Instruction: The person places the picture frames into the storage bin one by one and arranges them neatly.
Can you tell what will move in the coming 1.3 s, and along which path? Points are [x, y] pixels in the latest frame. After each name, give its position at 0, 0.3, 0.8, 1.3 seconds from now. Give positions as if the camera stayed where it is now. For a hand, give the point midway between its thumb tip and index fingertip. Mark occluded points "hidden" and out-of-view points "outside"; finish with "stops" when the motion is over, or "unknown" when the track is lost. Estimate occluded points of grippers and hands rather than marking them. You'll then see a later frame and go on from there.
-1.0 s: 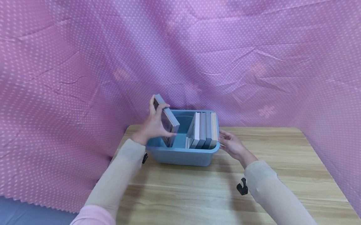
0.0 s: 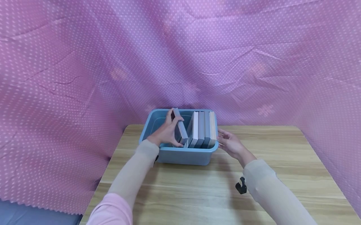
gray picture frame: [179, 128] [182, 129] [184, 129] [187, 130]

